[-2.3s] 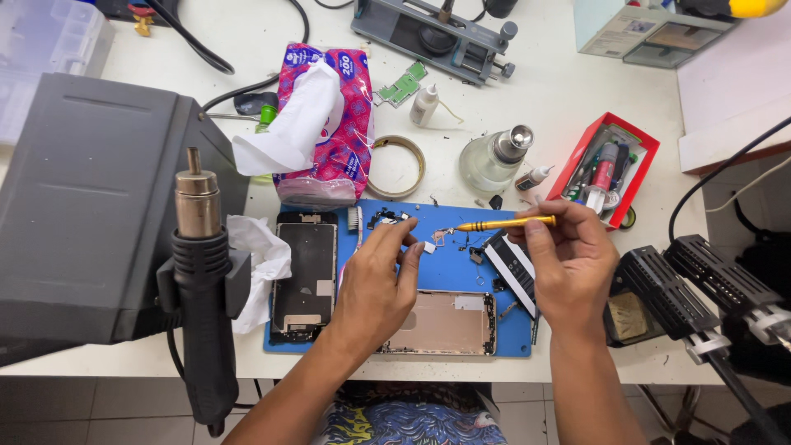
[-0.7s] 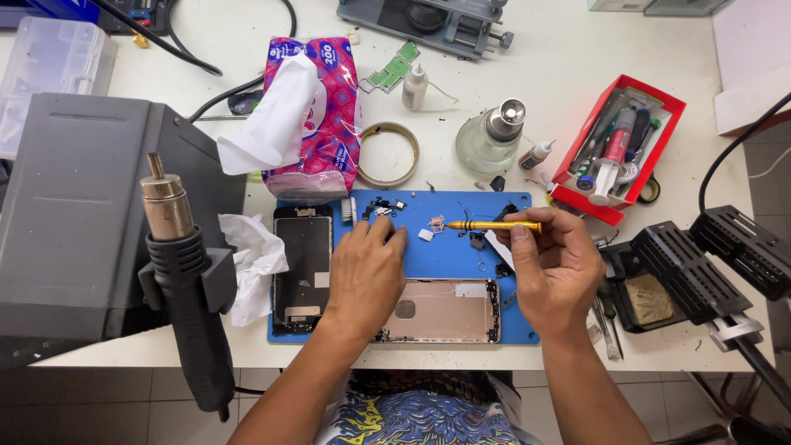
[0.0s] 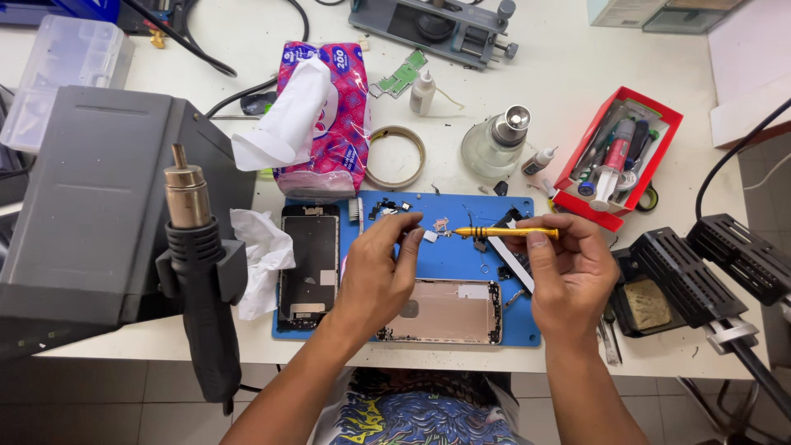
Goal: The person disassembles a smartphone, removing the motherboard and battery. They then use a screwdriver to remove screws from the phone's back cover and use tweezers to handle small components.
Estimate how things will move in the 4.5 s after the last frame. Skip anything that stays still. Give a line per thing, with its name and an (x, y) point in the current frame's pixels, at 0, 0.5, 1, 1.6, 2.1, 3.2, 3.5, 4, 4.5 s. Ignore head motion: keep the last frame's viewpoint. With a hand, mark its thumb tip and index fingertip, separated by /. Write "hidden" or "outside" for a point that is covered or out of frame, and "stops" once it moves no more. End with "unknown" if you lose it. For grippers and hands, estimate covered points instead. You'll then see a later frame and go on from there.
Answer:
gold precision screwdriver: (502, 231) (494, 236) (492, 240) (492, 243) (477, 254) (482, 256) (485, 259) (485, 263) (490, 277)
left hand: (418, 230)/(424, 218) (417, 225)/(431, 231) (411, 227)/(427, 239) (412, 233)/(426, 246) (410, 232)/(425, 243) (433, 281)/(408, 231) (415, 296)/(409, 263) (405, 276)/(407, 276) (395, 277)/(401, 278)
right hand: (535, 235)/(545, 222) (529, 242)/(541, 232) (529, 249)/(541, 240) (528, 250)/(541, 240) (488, 254)/(489, 251) (497, 264)/(486, 256) (497, 266)/(486, 258) (493, 269)/(483, 262) (500, 282)/(489, 271)

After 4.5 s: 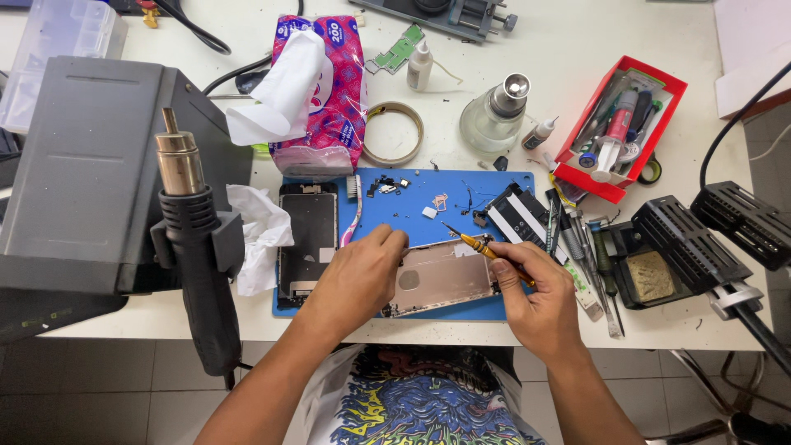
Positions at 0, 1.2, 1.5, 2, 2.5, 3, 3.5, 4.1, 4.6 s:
gold precision screwdriver: (489, 252) (521, 204) (524, 205) (518, 220) (468, 278) (460, 279) (469, 289) stops
rose gold phone back housing: (440, 276) (454, 276) stops
left hand: (394, 256)/(400, 257) (415, 263)/(423, 264) (417, 265)/(426, 268) (415, 263)/(431, 266) (412, 256)/(424, 272) stops
right hand: (499, 257)/(488, 247) (525, 207)/(527, 197) (530, 205)/(532, 194) (523, 221)/(521, 207) (478, 287)/(477, 279) (466, 282)/(468, 279) (475, 296)/(474, 286) (469, 292)/(470, 284) (468, 291)/(469, 285)

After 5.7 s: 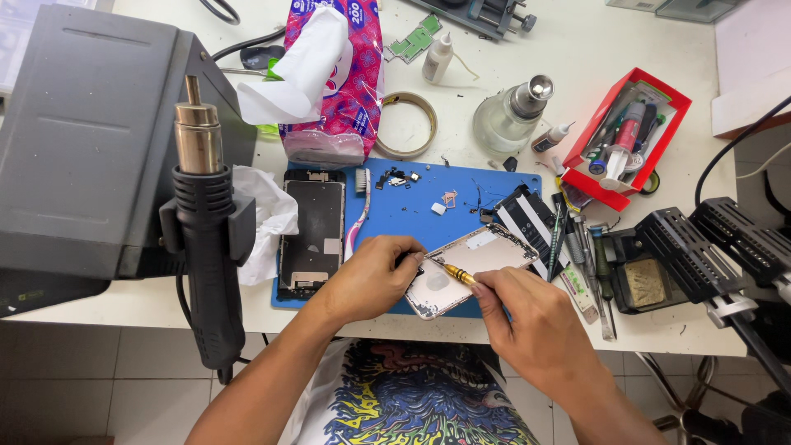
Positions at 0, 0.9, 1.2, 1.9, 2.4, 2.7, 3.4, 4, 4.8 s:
gold precision screwdriver: (466, 278) (460, 274) (466, 280) (460, 274) (453, 274) (476, 267) (458, 235) (452, 231) (498, 251)
left hand: (419, 254)/(427, 269) (419, 254)/(425, 272) (420, 254)/(427, 273) (419, 253)/(425, 272) (418, 255)/(423, 272) (419, 254)/(428, 264) (413, 250)/(411, 252) (415, 250)/(413, 251) (424, 223)/(442, 231)
right hand: (478, 290)/(479, 287) (471, 282)/(464, 261) (466, 286)/(460, 250) (464, 281)/(454, 244) (468, 284)/(447, 253) (488, 276)/(475, 246) (465, 241)/(456, 226) (458, 238)/(447, 220) (512, 247)/(503, 231)

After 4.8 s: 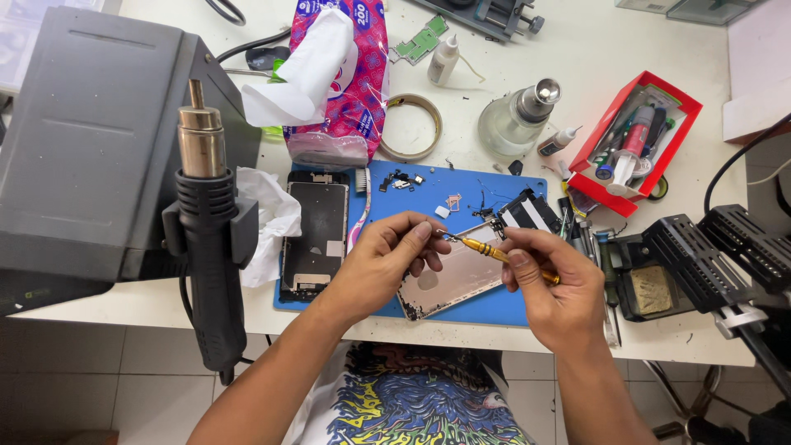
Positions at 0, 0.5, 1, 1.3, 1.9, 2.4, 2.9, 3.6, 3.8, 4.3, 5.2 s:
gold precision screwdriver: (502, 256) (496, 256) (497, 259) (499, 263) (498, 262) (497, 261) (500, 262) (498, 259) (495, 259) (495, 263) (434, 263)
left hand: (427, 227)/(445, 235) (428, 224)/(438, 236) (428, 222)/(436, 238) (430, 225)/(434, 239) (428, 221)/(436, 238) (431, 220)/(435, 241) (427, 219)/(437, 240) (419, 310)/(408, 249) (421, 335)/(408, 248) (423, 316)/(409, 252) (428, 298)/(402, 275)
right hand: (516, 252)/(508, 236) (508, 252)/(500, 238) (501, 259)/(502, 239) (496, 264)/(503, 239) (494, 260)/(499, 245) (493, 262)/(497, 244) (496, 265)/(503, 244) (497, 258)/(501, 240) (491, 259)/(495, 241) (499, 266)/(493, 247) (469, 280)/(436, 252)

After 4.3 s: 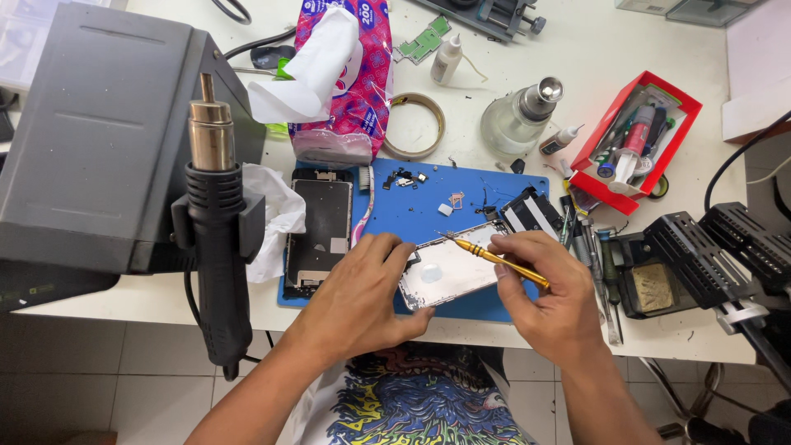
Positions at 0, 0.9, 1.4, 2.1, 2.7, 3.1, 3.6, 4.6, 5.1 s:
gold precision screwdriver: (498, 260) (438, 260) (434, 257) (435, 258) (444, 254) (436, 261) stops
left hand: (426, 313)/(412, 249) (431, 294)/(405, 272) stops
right hand: (502, 263)/(496, 244) (472, 276)/(440, 249) (472, 274)/(442, 253) (471, 275)/(443, 253) (477, 276)/(453, 254) (471, 283)/(448, 262) (470, 285)/(447, 263) (477, 278)/(442, 254) (472, 279)/(440, 255)

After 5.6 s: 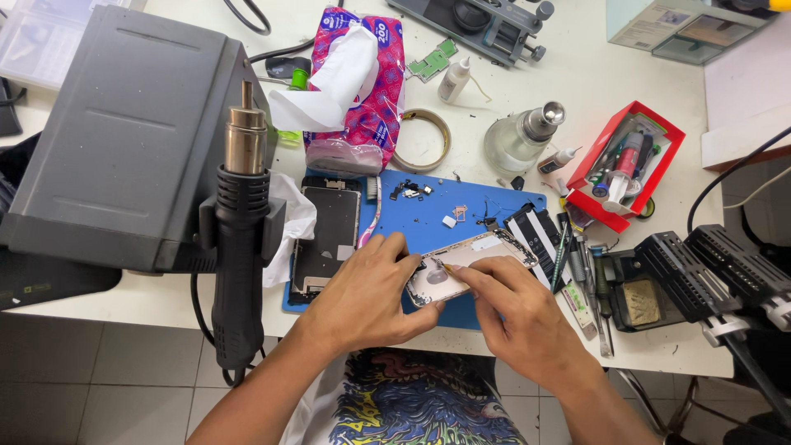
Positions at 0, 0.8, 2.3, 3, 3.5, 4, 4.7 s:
left hand: (441, 306)/(410, 283) (440, 306)/(410, 283) (439, 311)/(422, 240) (437, 314)/(424, 238) (437, 313)/(425, 243) (437, 310)/(414, 278) (434, 314)/(417, 265)
right hand: (483, 289)/(453, 267) (476, 288)/(450, 267) (455, 279)/(443, 252) (465, 273)/(459, 252) (456, 280)/(455, 240) (466, 285)/(441, 255) (462, 284)/(436, 248)

